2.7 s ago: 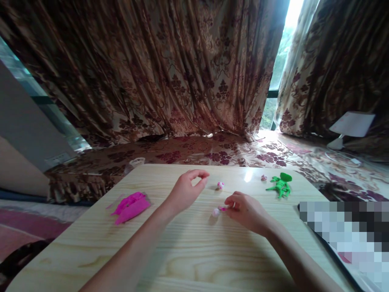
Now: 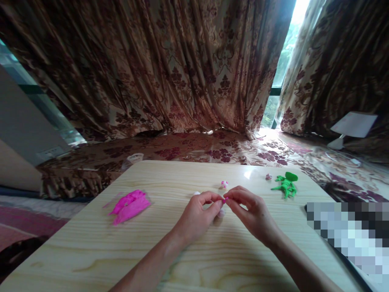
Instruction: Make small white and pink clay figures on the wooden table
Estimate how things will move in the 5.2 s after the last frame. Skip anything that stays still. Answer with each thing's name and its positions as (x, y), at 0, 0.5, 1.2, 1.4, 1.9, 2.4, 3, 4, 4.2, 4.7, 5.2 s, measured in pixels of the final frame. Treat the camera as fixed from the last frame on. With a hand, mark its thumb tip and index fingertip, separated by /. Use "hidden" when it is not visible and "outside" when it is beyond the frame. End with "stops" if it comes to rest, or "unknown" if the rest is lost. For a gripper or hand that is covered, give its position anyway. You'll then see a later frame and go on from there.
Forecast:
small pink clay piece: (224, 200) (224, 201) (221, 201) (220, 204) (221, 198) (219, 195) (217, 192) (220, 208) stops
left hand: (222, 202)/(227, 204) (223, 201)/(227, 205) (222, 199)/(226, 207) (220, 198)/(225, 208) (220, 199)/(222, 205) (218, 196)/(221, 198) (217, 193)/(220, 199) (219, 203)/(218, 208) (217, 201)/(220, 204) (224, 186)/(230, 180) (230, 189)/(231, 181)
right hand: (229, 201)/(225, 201) (230, 201)/(228, 202) (227, 204)/(222, 205) (226, 204)/(220, 198) (230, 200)/(228, 202) (232, 194)/(231, 194) (234, 191)/(233, 193) (239, 187)/(234, 189) (240, 188)/(236, 187) (242, 185)/(237, 183) (241, 185)/(238, 184)

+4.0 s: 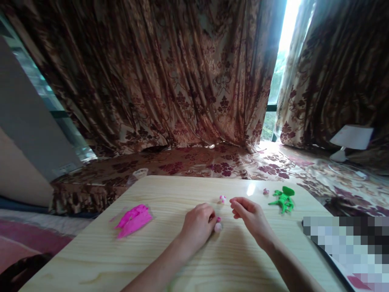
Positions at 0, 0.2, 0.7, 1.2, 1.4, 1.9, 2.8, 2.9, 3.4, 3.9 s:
left hand: (217, 214)/(217, 219) (215, 212)/(218, 215) (222, 197)/(228, 191) (226, 200)/(228, 192) (221, 207)/(223, 196) (213, 203)/(218, 193) (216, 205)/(221, 196) (217, 206)/(222, 196) (216, 204)/(220, 193) (219, 205)/(224, 197)
right hand: (234, 198)/(231, 200) (235, 199)/(233, 198) (237, 196)/(233, 194) (235, 196)/(233, 195) (231, 201)/(230, 199) (226, 205)/(226, 204) stops

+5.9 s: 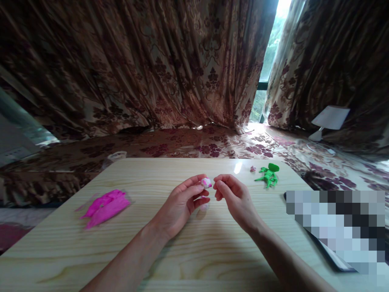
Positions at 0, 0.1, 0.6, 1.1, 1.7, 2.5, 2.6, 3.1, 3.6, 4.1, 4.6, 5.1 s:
white and pink clay figure: (207, 182) (206, 182) (207, 179) (229, 172) (232, 172) (218, 173) (212, 170) (200, 178) (206, 181) (206, 183) (214, 182) (215, 180)
left hand: (203, 187)/(207, 177) (203, 186)/(206, 177) (206, 182)/(208, 175) (227, 177)/(228, 170) (230, 178)/(231, 170) (215, 176)/(214, 169) (208, 175)/(208, 169) (196, 181)/(200, 176) (207, 185)/(206, 181) (204, 186)/(203, 185) (203, 202)/(208, 200) (200, 197)/(204, 201)
right hand: (219, 182)/(216, 182) (218, 183)/(215, 183) (305, 181)/(290, 161) (320, 205)/(296, 187) (380, 254)/(360, 244) (288, 186)/(279, 179) (246, 175)/(240, 170) (209, 183)/(210, 180) (209, 184)/(211, 182) (207, 188)/(207, 179) (214, 184)/(214, 180) (215, 183)/(215, 181)

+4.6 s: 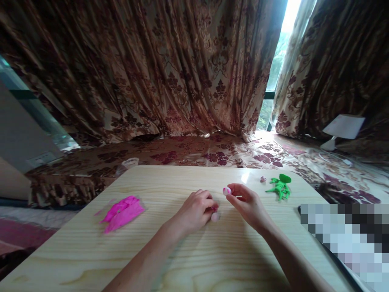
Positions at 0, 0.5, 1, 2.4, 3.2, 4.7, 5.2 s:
small pink clay piece: (215, 208) (212, 207) (211, 208) (208, 193) (210, 197) hidden (215, 197)
left hand: (216, 212)/(220, 210) (213, 207)/(216, 211) (209, 197)/(211, 200) (207, 191)/(208, 190) (210, 195)/(210, 190) (213, 196)/(214, 193) (215, 199)/(215, 199)

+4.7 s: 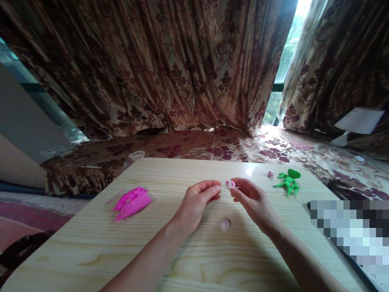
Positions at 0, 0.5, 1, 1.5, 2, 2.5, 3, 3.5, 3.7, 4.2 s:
white and pink clay figure: (230, 185) (228, 186) (228, 187) (227, 187) (228, 186) (228, 186) (221, 185) (224, 187) (223, 187) (213, 184)
left hand: (220, 188)/(221, 185) (223, 191)/(223, 191) (225, 191)/(225, 191) (225, 192)/(226, 192) (223, 188)/(223, 185) (218, 184)/(222, 184) (217, 185)/(223, 184) (221, 188)/(224, 181) (224, 190)/(223, 184) (214, 187)/(215, 184)
right hand: (232, 188)/(231, 183) (230, 191)/(230, 183) (229, 192)/(228, 185) (230, 191)/(227, 186) (231, 190)/(228, 185) (231, 190)/(228, 184) (232, 192)/(232, 189) (234, 190)/(235, 188) (235, 191)/(232, 187) (230, 203)/(224, 204)

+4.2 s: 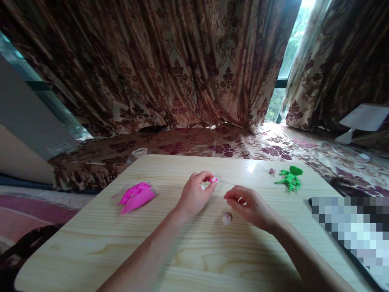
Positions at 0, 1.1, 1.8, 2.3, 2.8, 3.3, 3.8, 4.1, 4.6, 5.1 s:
white and pink clay figure: (214, 180) (207, 184) stops
bag of bright pink clay: (137, 197) (137, 197) (137, 197) (135, 197) (130, 203) (133, 203) (133, 199) stops
small pink clay piece: hidden hidden hidden hidden hidden (186, 177) (224, 181) (224, 183) (221, 187) (221, 188)
left hand: (216, 182)/(216, 179) (196, 178)/(200, 178) (131, 188)/(135, 187) (123, 195)/(135, 183) (122, 206)/(123, 190) (131, 200)/(135, 183) (209, 176)/(214, 173) (221, 184)/(226, 187) (220, 185)/(225, 195) (221, 188)/(223, 195)
right hand: (231, 198)/(225, 199) (233, 196)/(226, 196) (232, 196)/(227, 195) (147, 198)/(147, 197) (137, 198)/(139, 202) (184, 179)/(185, 183) (226, 178)/(224, 175) (228, 184)/(224, 184) (227, 188)/(221, 190) (226, 190)/(222, 194)

